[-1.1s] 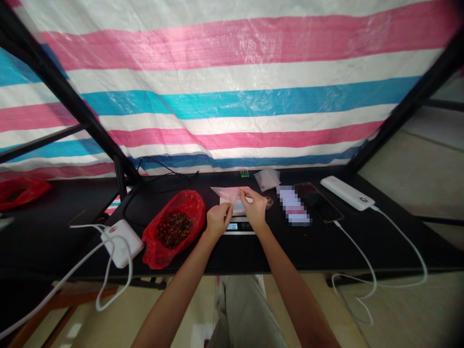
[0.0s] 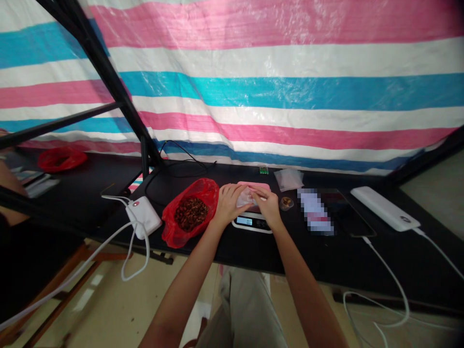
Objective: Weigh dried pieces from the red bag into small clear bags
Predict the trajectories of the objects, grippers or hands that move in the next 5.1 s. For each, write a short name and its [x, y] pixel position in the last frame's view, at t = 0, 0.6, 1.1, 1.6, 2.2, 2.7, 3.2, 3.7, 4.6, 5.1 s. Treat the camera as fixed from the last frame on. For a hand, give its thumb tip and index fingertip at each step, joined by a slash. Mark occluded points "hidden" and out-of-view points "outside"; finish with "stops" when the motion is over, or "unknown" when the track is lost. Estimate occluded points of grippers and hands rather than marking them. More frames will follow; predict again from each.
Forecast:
small clear plastic bag: [246, 197] [246, 197] [245, 197] [244, 196] [248, 196] [246, 196] [244, 196] [259, 193] [245, 203] [245, 203]
small clear plastic cup: [286, 203] [286, 203] [286, 203] [286, 203] [287, 200] [258, 190] [247, 189] [273, 183] [204, 211] [201, 212]
left hand: [251, 204]/[246, 186] [252, 205]/[248, 186] [250, 203]/[246, 188] [251, 201]/[246, 188] [255, 201]/[251, 187] [254, 201]/[250, 187] [252, 199]/[246, 187] [268, 202]/[262, 185] [179, 223]/[178, 218] [174, 218]/[177, 213]
right hand: [251, 192]/[249, 186] [246, 194]/[245, 196] [248, 194]/[246, 196] [291, 201]/[295, 192] [279, 203]/[284, 194] [257, 196]/[252, 186] [254, 191]/[244, 186] [276, 187]/[267, 173] [207, 214]/[206, 210] [201, 219]/[197, 210]

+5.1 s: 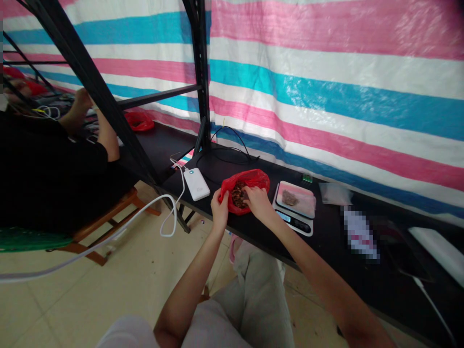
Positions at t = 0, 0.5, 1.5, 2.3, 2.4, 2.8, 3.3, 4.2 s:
small clear plastic bag: [293, 199] [293, 199] [305, 197] [302, 189] [302, 190] [297, 186] [290, 197] [290, 197]
small clear plastic cup: [245, 195] [245, 193] [332, 208] [320, 182] [319, 184] [334, 186] [326, 203] [328, 205]
left hand: [227, 191]/[227, 189] [221, 191]/[218, 185] [316, 207]/[319, 188] [313, 193]/[313, 180] [314, 194]/[313, 181] [307, 188]/[304, 169] [296, 178]/[296, 171] [286, 173]/[286, 174]
right hand: [245, 201]/[243, 192] [243, 196]/[243, 187] [326, 210]/[333, 201] [325, 189]/[316, 178] [325, 189]/[313, 178] [335, 191]/[329, 176] [322, 207]/[325, 200] [322, 208]/[331, 199]

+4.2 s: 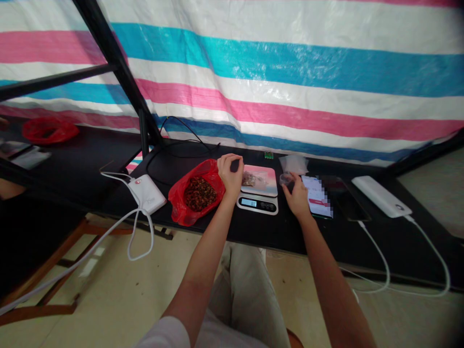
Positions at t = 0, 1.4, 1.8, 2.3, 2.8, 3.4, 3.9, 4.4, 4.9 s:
small clear plastic bag: [253, 180] [253, 180] [253, 180] [253, 180] [253, 180] [261, 182] [260, 174] [258, 176] [262, 175]
small clear plastic cup: [287, 180] [207, 194] [203, 194] [205, 192] [224, 189] [294, 181] [282, 167] [271, 165] [291, 168]
left hand: [240, 159]/[241, 160] [183, 177]/[188, 175] [180, 180]/[187, 180] [182, 176]/[188, 176] [186, 180]/[178, 164] [267, 185]/[268, 171] [267, 177]/[267, 169] [267, 176]/[266, 166] [269, 181]/[269, 169]
right hand: [283, 184]/[289, 173] [209, 201]/[204, 191] [206, 200]/[200, 191] [204, 198]/[201, 187] [221, 196]/[223, 182] [291, 185]/[293, 174] [278, 173]/[275, 159] [277, 168]/[263, 162] [291, 172]/[291, 160]

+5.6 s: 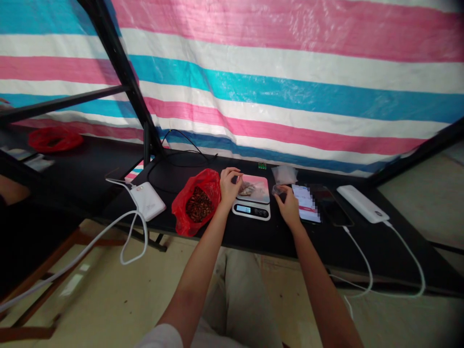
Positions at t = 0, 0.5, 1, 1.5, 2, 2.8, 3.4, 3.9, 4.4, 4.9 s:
small clear plastic cup: [278, 191] [277, 191] [277, 192] [270, 188] [206, 205] [210, 197] [284, 188] [273, 179] [265, 174] [279, 193]
left hand: [241, 176]/[243, 177] [242, 177]/[243, 177] [241, 177]/[242, 178] [216, 212]/[218, 209] [187, 216]/[180, 208] [178, 224]/[166, 212] [261, 200]/[259, 181] [261, 189]/[261, 178] [261, 187]/[259, 176] [257, 190]/[256, 180]
right hand: [277, 194]/[279, 186] [276, 195]/[279, 185] [275, 195]/[278, 186] [267, 193]/[271, 181] [207, 211]/[200, 206] [211, 202]/[209, 190] [281, 190]/[287, 184] [270, 184]/[269, 175] [267, 177]/[258, 169] [276, 193]/[278, 189]

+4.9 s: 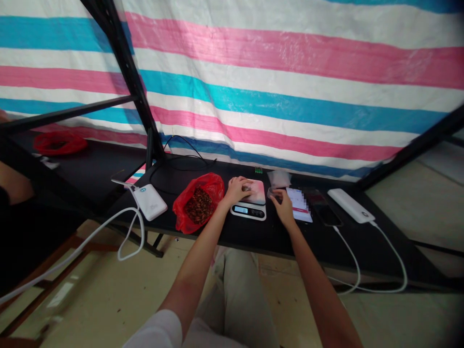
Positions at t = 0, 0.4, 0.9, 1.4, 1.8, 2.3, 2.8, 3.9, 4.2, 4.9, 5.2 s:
left hand: [254, 192]/[253, 182] [230, 177]/[230, 175] [237, 179]/[237, 179] [238, 180]/[238, 180] [249, 186]/[247, 179] [248, 184]/[248, 181] [249, 186]/[250, 183] [248, 186]/[250, 185] [242, 184]/[247, 184] [258, 222]/[254, 221] [250, 217]/[249, 217]
right hand: [271, 195]/[273, 191] [272, 196]/[273, 191] [276, 197]/[272, 193] [276, 196]/[272, 192] [258, 187]/[254, 187] [252, 194]/[247, 188] [252, 193]/[247, 189] [260, 189]/[258, 190] [264, 185]/[263, 186] [256, 232]/[247, 231] [260, 219]/[252, 216]

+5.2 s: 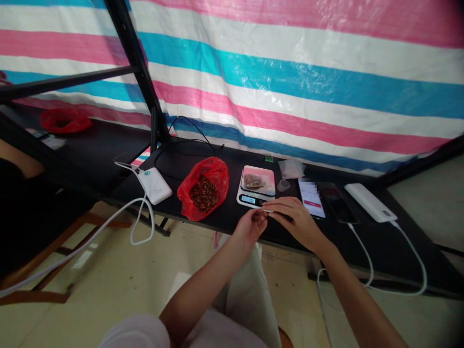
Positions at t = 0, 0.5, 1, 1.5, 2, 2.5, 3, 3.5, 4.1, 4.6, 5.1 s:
left hand: [258, 209]/[258, 209] [212, 177]/[210, 184] [255, 190]/[260, 178] [253, 186]/[258, 177] [253, 187]/[258, 178] [253, 187]/[258, 178] [245, 191]/[254, 190] [252, 214]/[258, 211] [243, 213]/[254, 209] [245, 215]/[257, 212] [246, 213]/[252, 211]
right hand: [270, 213]/[262, 208] [282, 190]/[276, 189] [269, 183]/[265, 181] [267, 185]/[262, 183] [265, 185]/[262, 184] [268, 185]/[266, 186] [277, 193]/[273, 191] [263, 217]/[254, 213] [280, 194]/[279, 197] [275, 197]/[274, 197] [252, 215]/[248, 213]

